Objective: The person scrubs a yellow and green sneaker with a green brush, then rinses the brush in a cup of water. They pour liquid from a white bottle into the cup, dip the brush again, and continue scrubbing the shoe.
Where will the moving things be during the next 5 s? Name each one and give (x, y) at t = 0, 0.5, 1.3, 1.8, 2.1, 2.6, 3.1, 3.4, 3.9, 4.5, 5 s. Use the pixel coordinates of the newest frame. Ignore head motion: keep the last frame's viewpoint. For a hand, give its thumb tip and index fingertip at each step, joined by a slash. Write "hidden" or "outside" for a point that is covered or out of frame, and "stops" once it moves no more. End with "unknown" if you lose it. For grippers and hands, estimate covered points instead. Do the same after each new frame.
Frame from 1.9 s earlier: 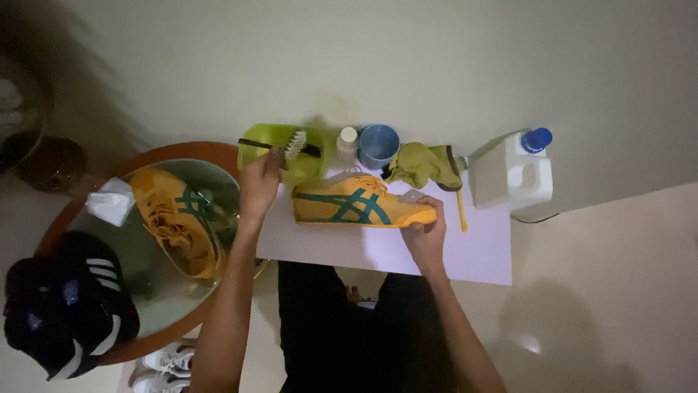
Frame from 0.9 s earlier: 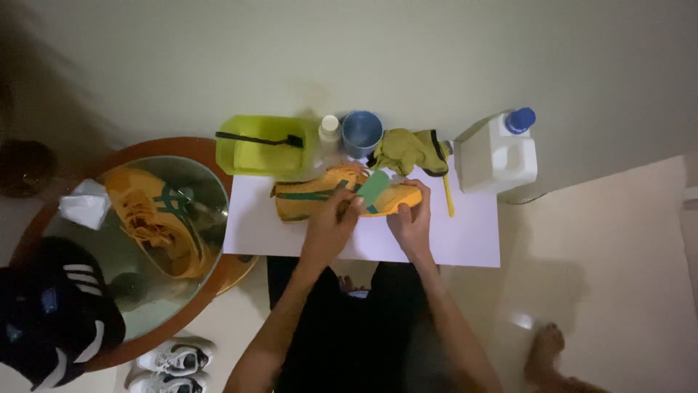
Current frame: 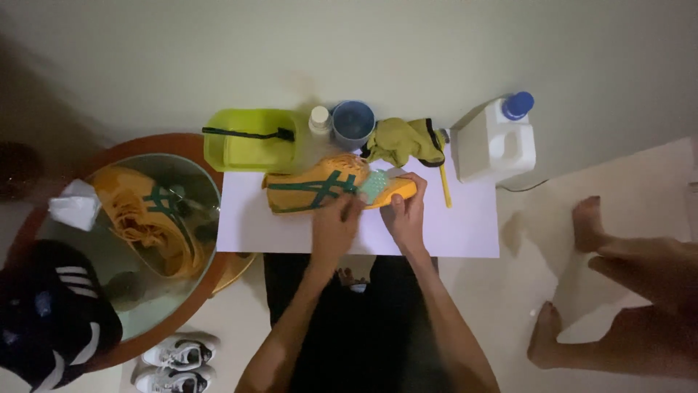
left hand: (363, 200)/(357, 202) (360, 207)/(360, 222) (368, 200)/(370, 224) (370, 199)/(364, 227) (361, 204)/(361, 222) (373, 187)/(365, 216) (363, 191)/(353, 225) (353, 199)/(343, 238) (372, 191)/(359, 230) (365, 198)/(358, 235) (368, 185)/(359, 227)

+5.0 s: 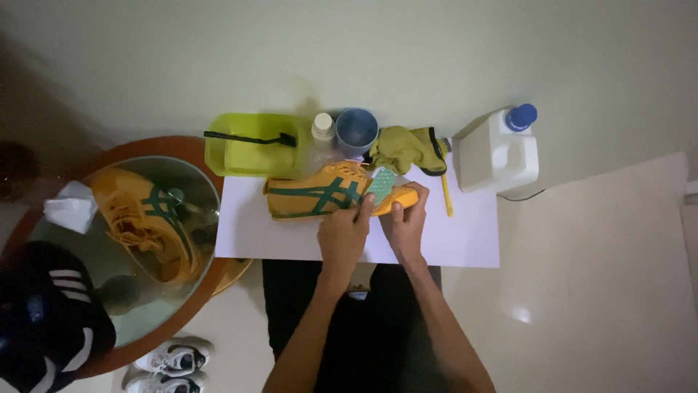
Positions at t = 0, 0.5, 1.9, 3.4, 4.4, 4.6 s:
green scrub brush: (376, 192) (377, 196) (363, 215) (308, 211) (327, 215) (349, 217)
left hand: (370, 191)/(360, 233) (371, 195)/(362, 237) (352, 215)/(345, 257) (299, 218)/(308, 229) (322, 226)/(319, 242) (344, 221)/(337, 250)
right hand: (397, 199)/(405, 186) (395, 202)/(406, 187) (399, 202)/(405, 189) (391, 205)/(402, 192) (389, 203)/(393, 197) (393, 202)/(395, 197)

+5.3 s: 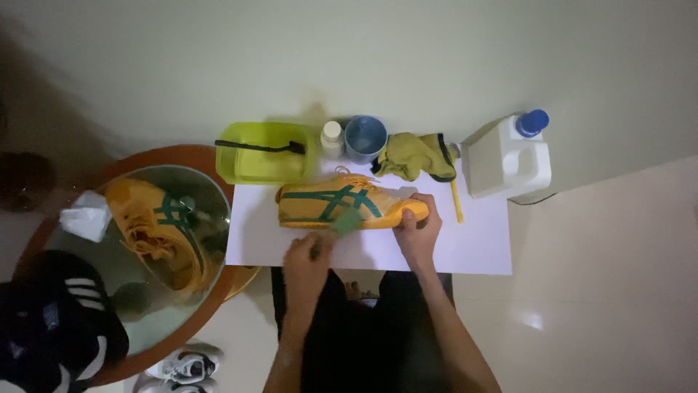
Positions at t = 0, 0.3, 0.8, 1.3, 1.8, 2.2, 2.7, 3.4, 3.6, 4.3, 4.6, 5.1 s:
green scrub brush: (339, 229) (366, 227) (372, 224) (351, 239) (363, 231) (391, 204) (385, 211) (401, 210) (380, 229) (380, 232) (393, 220) (401, 215)
left hand: (329, 235)/(325, 250) (356, 230)/(350, 251) (369, 236)/(352, 250) (344, 251)/(333, 266) (357, 236)/(344, 263) (389, 206)/(372, 234) (387, 218)/(368, 243) (400, 213)/(378, 245) (379, 236)/(357, 265) (374, 234)/(355, 267) (390, 222)/(371, 252) (399, 221)/(381, 243)
right hand: (404, 206)/(407, 202) (405, 208)/(407, 202) (403, 214)/(409, 204) (411, 216)/(415, 202) (413, 213)/(421, 202) (409, 215)/(421, 202) (411, 218)/(422, 202) (413, 220)/(427, 201) (406, 222)/(421, 202) (408, 223)/(423, 205) (409, 220)/(423, 204) (411, 219)/(428, 206)

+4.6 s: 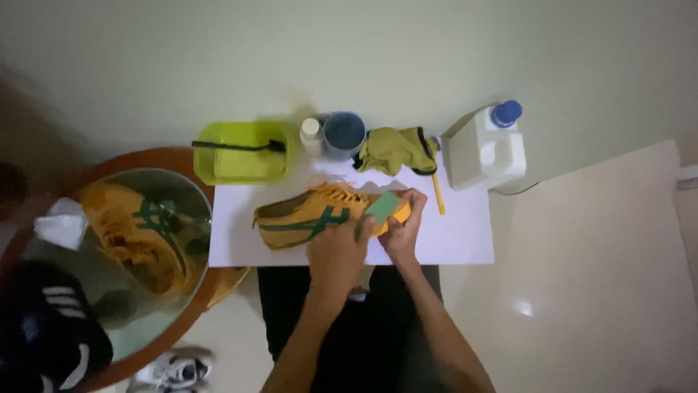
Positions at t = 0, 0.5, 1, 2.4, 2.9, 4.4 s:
yellow sneaker with green stripes: (332, 214) (332, 212) (330, 210) (334, 223) (334, 230) (334, 230)
green scrub brush: (375, 215) (383, 210) (381, 205) (252, 166) (252, 163) (224, 175)
left hand: (371, 218)/(354, 249) (381, 216)/(365, 239) (377, 209)/(364, 235) (241, 176)/(241, 164) (239, 176)/(232, 168) (201, 187)/(193, 165)
right hand: (392, 215)/(406, 198) (394, 213)/(411, 200) (392, 210)/(408, 199) (384, 226)/(384, 201) (362, 183)/(368, 156) (298, 163)/(315, 120)

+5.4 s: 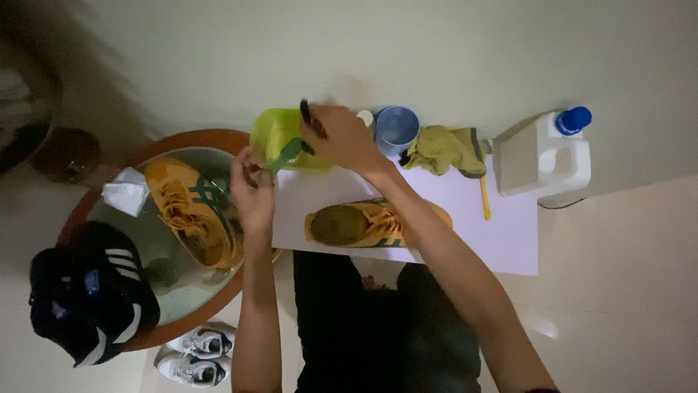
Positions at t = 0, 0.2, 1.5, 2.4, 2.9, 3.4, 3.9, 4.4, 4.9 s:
thin black brush: (308, 120) (320, 136) (503, 181) (501, 175) (497, 173) (494, 178) (493, 177) (488, 178) (488, 178)
right hand: (296, 122)/(311, 132) (306, 139)/(320, 150) (501, 203)/(502, 193) (502, 191)/(503, 188) (494, 196)/(498, 189) (494, 200)/(495, 198) (495, 201)/(494, 195) (536, 201)/(572, 199) (552, 182)/(614, 178)

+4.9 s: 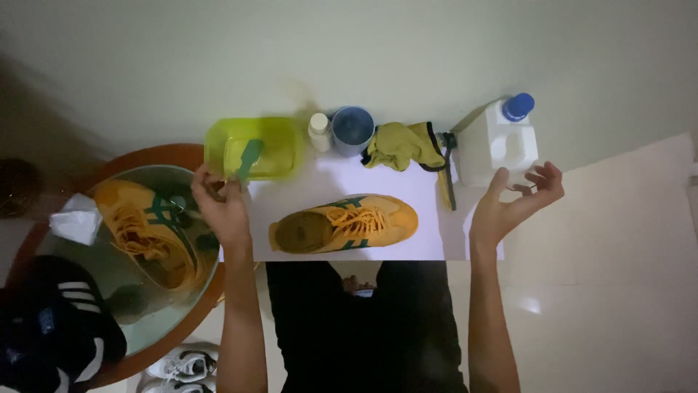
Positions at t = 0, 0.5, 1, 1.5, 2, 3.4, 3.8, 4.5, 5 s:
green scrub brush: (248, 162) (235, 159) (234, 162) (234, 162) (234, 162) (233, 160) stops
blue cup: (352, 129) (352, 129) (355, 130) (337, 122) (259, 131) stops
left hand: (233, 179)/(204, 165) (219, 186)/(192, 170) (214, 198)/(191, 192) (207, 205)/(188, 201) (204, 204)/(194, 198) (225, 176)/(215, 161) (224, 179)/(205, 155) stops
right hand: (503, 169)/(556, 161) (416, 171)/(445, 145) (338, 146)/(369, 112) (309, 146)/(344, 91) (236, 157)/(249, 105) (239, 158)/(247, 107) (233, 155)/(248, 106) (236, 157)/(250, 112) (230, 155)/(253, 113)

